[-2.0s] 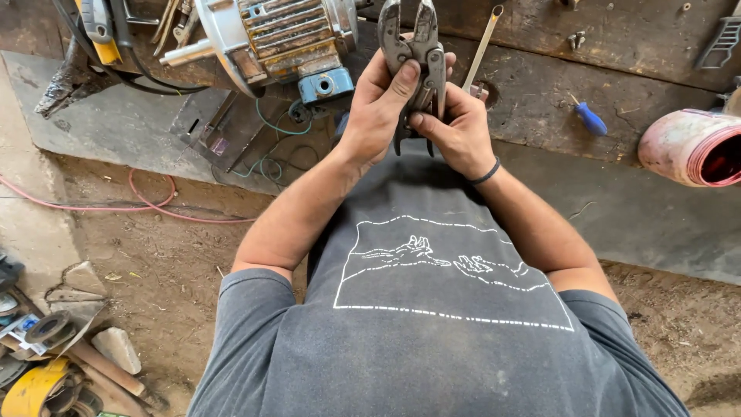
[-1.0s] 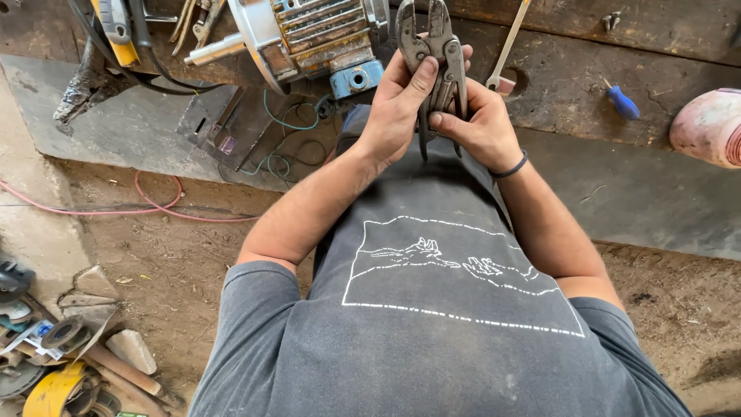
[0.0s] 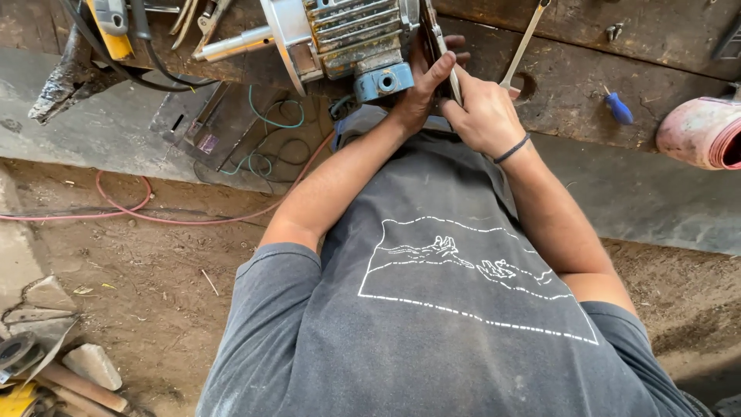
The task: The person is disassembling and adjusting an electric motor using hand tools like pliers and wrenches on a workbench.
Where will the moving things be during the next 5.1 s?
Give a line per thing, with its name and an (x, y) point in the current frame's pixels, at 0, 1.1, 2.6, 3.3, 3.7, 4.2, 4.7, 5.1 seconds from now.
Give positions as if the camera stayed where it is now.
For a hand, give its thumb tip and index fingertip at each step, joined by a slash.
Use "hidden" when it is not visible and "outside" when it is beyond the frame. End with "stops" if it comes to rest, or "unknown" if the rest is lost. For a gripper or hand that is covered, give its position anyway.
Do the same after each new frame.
grey steel locking pliers: (439, 52) (445, 38) (446, 52) (445, 45) (442, 48) (449, 42) (459, 28) (459, 19)
rusty large locking pliers: (203, 16) (203, 16) (203, 16) (203, 16) (203, 16) (203, 16) (229, 70) (250, 113)
finned electric motor with blue terminal box: (353, 28) (353, 28) (370, 24) (369, 8) outside (363, 11) (364, 116) (364, 116)
left hand: (450, 57)/(442, 23) (426, 91)/(440, 39) (381, 50)/outside (381, 27)/outside outside (357, 6)/outside (249, 16)/outside (218, 66)/(210, 63)
right hand: (449, 103)/(449, 90) (429, 100)/(434, 73) (441, 88)/(463, 99) (435, 89)/(442, 86) (428, 87)/(440, 91) (446, 77)/(459, 86) (460, 59)/(471, 62) (457, 57)/(461, 50)

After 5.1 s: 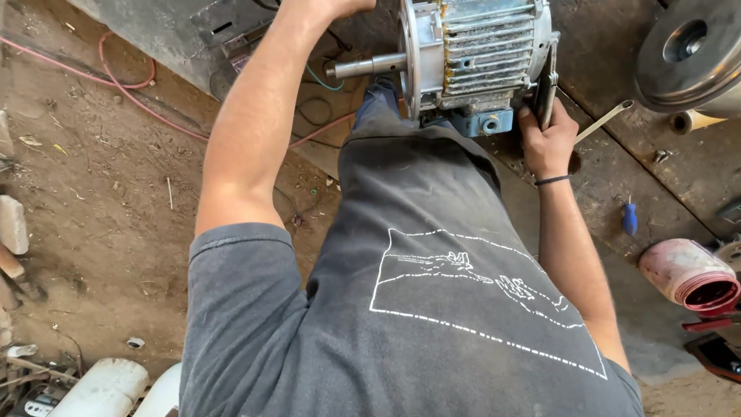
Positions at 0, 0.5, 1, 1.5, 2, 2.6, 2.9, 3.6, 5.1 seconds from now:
grey steel locking pliers: (549, 81) (363, 182) stops
rusty large locking pliers: (341, 56) (333, 113) (375, 112) (365, 118) (370, 118) (373, 122) (371, 125) (373, 133) (373, 125)
left hand: (331, 10)/(321, 1) (328, 169)/(340, 170) (326, 178)/(328, 164) (290, 166)/(304, 153) (289, 164)/(305, 155) (278, 165)/(305, 152) (276, 169)/(305, 160) (274, 176)/(302, 167) (288, 171)/(314, 158)
right hand: (524, 111)/(530, 106) (442, 186)/(436, 166) (348, 171)/(347, 163) (307, 166)/(310, 155) (301, 166)/(309, 160) (296, 175)/(301, 161) (291, 178)/(302, 171) (295, 184)/(301, 169) (297, 178)/(306, 167)

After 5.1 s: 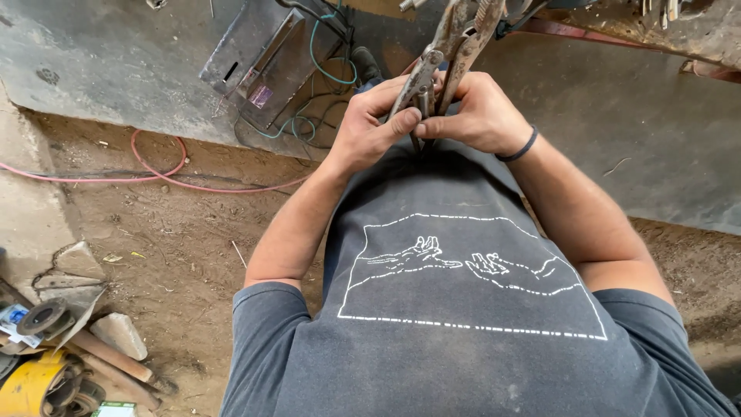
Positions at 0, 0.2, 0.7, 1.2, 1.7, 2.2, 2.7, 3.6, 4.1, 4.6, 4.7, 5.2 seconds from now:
grey steel locking pliers: (658, 9) (658, 9) (658, 9) (658, 9) (658, 9) (658, 9) (658, 9) (658, 9) (658, 9) (658, 9) (658, 9) outside
rusty large locking pliers: (448, 56) (454, 59) (441, 59) (451, 66) (461, 56) (459, 36) (462, 22) (467, 26) (464, 25) (460, 33) (461, 30) (453, 25)
left hand: (417, 116)/(431, 96) (422, 118)/(436, 93) (428, 117)/(421, 120) (478, 105)/(438, 112) (486, 90)/(450, 78) (473, 43)/(462, 20) (483, 23)/outside (484, 20)/outside (507, 65)/(483, 56) (501, 57)/(484, 59) (501, 58)/(485, 60) (497, 60)/(488, 70)
right hand: (418, 129)/(417, 117) (428, 132)/(414, 116) (450, 97)/(439, 109) (467, 89)/(446, 110) (491, 66)/(442, 83) (463, 127)/(458, 110) (479, 114)/(465, 92) (473, 113)/(467, 92) (470, 103)/(475, 100) (450, 99)/(457, 96) (451, 99)/(459, 95) outside

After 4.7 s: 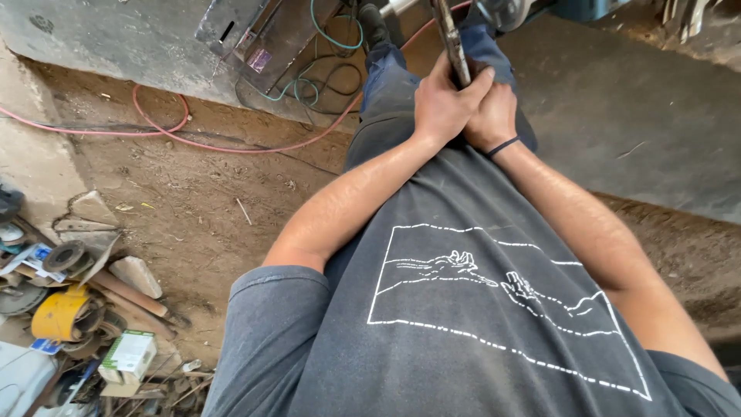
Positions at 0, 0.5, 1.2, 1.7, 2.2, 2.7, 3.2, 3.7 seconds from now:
grey steel locking pliers: (680, 16) outside outside outside outside outside outside outside
rusty large locking pliers: (452, 37) (443, 33) (464, 43) (439, 21) (454, 28) (460, 34) (452, 29) (439, 5)
finned electric motor with blue terminal box: (550, 5) (550, 5) (550, 5) (550, 5) outside outside outside outside
left hand: (487, 76)/(473, 72) (486, 73)/(477, 81) (512, 123)/(445, 48) (475, 99)/(456, 80) (497, 103)/(482, 92) (507, 68)/(487, 58) (482, 80)/(466, 71) (462, 76)/(447, 54)
right hand: (436, 109)/(448, 100) outside outside outside outside outside outside outside

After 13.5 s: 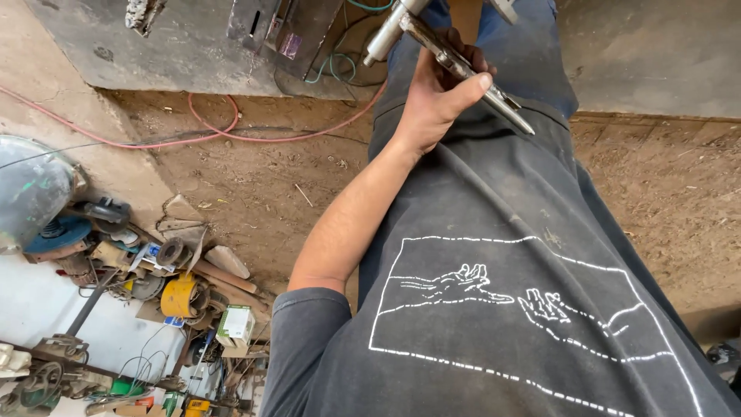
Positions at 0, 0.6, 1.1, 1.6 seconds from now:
rusty large locking pliers: (457, 67) (452, 56) (462, 52) (457, 51)
left hand: (486, 80)/(463, 51) (480, 70)/(458, 47) (492, 65)/(470, 40) (493, 66)/(469, 33)

